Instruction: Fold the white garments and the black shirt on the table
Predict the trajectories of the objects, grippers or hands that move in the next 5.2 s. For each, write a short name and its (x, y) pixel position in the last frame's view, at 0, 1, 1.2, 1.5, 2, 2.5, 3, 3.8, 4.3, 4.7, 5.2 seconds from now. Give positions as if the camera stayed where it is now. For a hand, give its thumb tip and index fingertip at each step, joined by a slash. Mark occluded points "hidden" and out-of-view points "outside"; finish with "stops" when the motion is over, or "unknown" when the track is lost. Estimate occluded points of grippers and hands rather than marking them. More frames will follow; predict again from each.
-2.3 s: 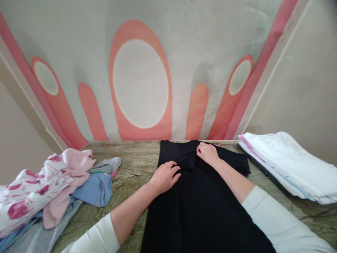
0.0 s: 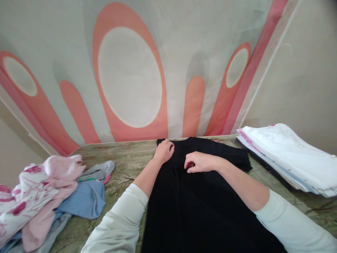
black shirt: (197, 193) (198, 189) (198, 187) (196, 186) (196, 187) (188, 186) (188, 191) (183, 193) (183, 186) (182, 183) (183, 184)
left hand: (174, 147)/(175, 147) (199, 165)/(197, 153) (199, 165)/(196, 152) (199, 165)/(196, 153) (182, 140)/(185, 139) (183, 148)/(178, 139) (184, 149)/(175, 137) (169, 143)/(170, 140) (171, 146)/(169, 144) (168, 145)/(168, 146) (170, 147)/(169, 145)
right hand: (188, 172)/(185, 171) (236, 149)/(233, 146) (233, 150)/(231, 143) (231, 151)/(235, 151) (206, 135)/(208, 133) (191, 142)/(190, 135) (246, 238)/(252, 240) unknown

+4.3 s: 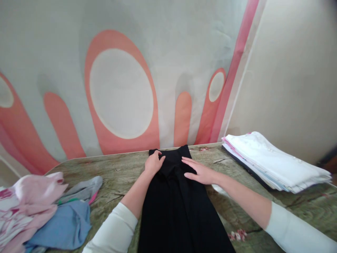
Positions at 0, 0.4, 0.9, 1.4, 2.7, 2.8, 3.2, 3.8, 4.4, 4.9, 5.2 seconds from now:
black shirt: (176, 198) (175, 195) (177, 195) (176, 198) (180, 212) (180, 215) (179, 215) (179, 213) (177, 206) (178, 202) (179, 203)
left hand: (164, 157)/(161, 155) (160, 156)/(161, 157) (163, 157)/(162, 156) (162, 157)/(162, 155) (163, 164)/(161, 166) (161, 167)/(158, 170) (169, 180)/(166, 177) (163, 178)/(161, 171) (154, 163)/(152, 162) (157, 155)/(157, 158) (156, 156)/(155, 155)
right hand: (186, 174)/(181, 161) (183, 155)/(182, 149) (191, 149)/(187, 145) (183, 146)/(186, 148) (197, 180)/(193, 170) (195, 193)/(189, 178) (193, 200)/(187, 184) (195, 198)/(188, 184) (186, 172)/(183, 174) (178, 168)/(175, 171) (176, 175)/(172, 176)

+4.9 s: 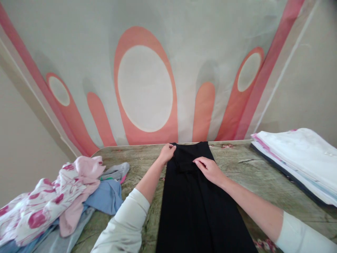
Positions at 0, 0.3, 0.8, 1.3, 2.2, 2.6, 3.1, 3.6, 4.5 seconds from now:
black shirt: (195, 194) (196, 195) (195, 195) (196, 198) (195, 193) (191, 187) stops
left hand: (175, 148)/(175, 150) (174, 148)/(173, 147) (189, 171)/(192, 167) (184, 173)/(187, 167) (187, 174)/(187, 169) (172, 148)/(172, 149) (175, 150)/(175, 148) (178, 152)/(180, 150) (180, 154)/(178, 147)
right hand: (196, 162)/(193, 164) (194, 169)/(190, 169) (194, 169)/(191, 171) (197, 164)/(195, 164) (193, 170)/(194, 172) (200, 144)/(198, 146) (195, 145)/(194, 145) (196, 143)/(196, 143) (194, 152)/(196, 145)

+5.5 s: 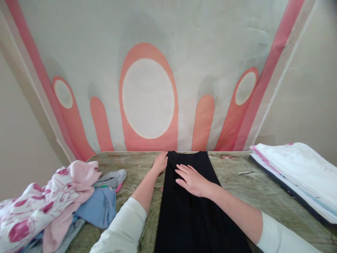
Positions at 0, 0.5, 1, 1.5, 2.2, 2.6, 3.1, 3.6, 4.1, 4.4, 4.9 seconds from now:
left hand: (167, 157)/(169, 152) (168, 154)/(170, 153) (169, 151)/(170, 150) (169, 148)/(169, 146) (193, 170)/(191, 160) (189, 166)/(189, 160) (202, 175)/(200, 165) (180, 158)/(177, 157) (181, 157)/(179, 158) stops
right hand: (178, 179)/(176, 170) (177, 182)/(175, 171) (177, 182)/(175, 171) (177, 182)/(175, 171) (205, 159)/(205, 153) (209, 157)/(209, 156) (207, 158)/(204, 154) (208, 152)/(205, 149) (204, 150)/(203, 150) stops

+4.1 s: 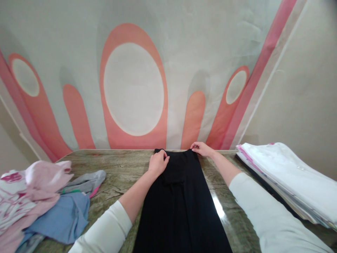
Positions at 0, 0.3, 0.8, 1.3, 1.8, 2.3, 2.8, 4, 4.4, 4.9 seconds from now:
black shirt: (179, 199) (179, 199) (179, 200) (179, 199) (180, 205) (180, 213) (182, 232) (181, 217) (191, 203) (193, 198)
left hand: (168, 158)/(166, 158) (168, 157)/(167, 155) (167, 158)/(167, 157) (168, 159)/(170, 157) (189, 178)/(189, 167) (187, 176)/(188, 166) (178, 187)/(181, 176) (161, 164)/(160, 153) (166, 152)/(167, 148) (165, 161)/(162, 151)
right hand: (193, 150)/(191, 149) (192, 150)/(191, 150) (191, 150)/(191, 150) (192, 150)/(192, 148) (191, 161)/(192, 154) (192, 182)/(192, 169) (202, 216)/(195, 196) (195, 166)/(197, 159) (196, 153)/(198, 151) (200, 156)/(201, 152)

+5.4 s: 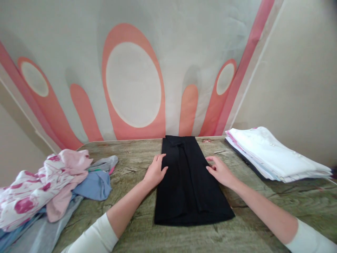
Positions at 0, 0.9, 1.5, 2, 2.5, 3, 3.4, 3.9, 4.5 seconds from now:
left hand: (166, 166)/(167, 155) (200, 191)/(197, 178) (189, 185)/(192, 183) (184, 147)/(185, 148) (186, 145)/(183, 143) (185, 148)/(186, 142) (203, 160)/(201, 152) (215, 180)/(209, 163) unknown
right hand: (208, 166)/(205, 159) (215, 183)/(208, 176) (211, 193)/(207, 190) (206, 213)/(199, 199) (206, 204)/(199, 205) (210, 218)/(200, 211) (215, 228)/(202, 217) (197, 150)/(193, 145) (195, 140)/(195, 136)

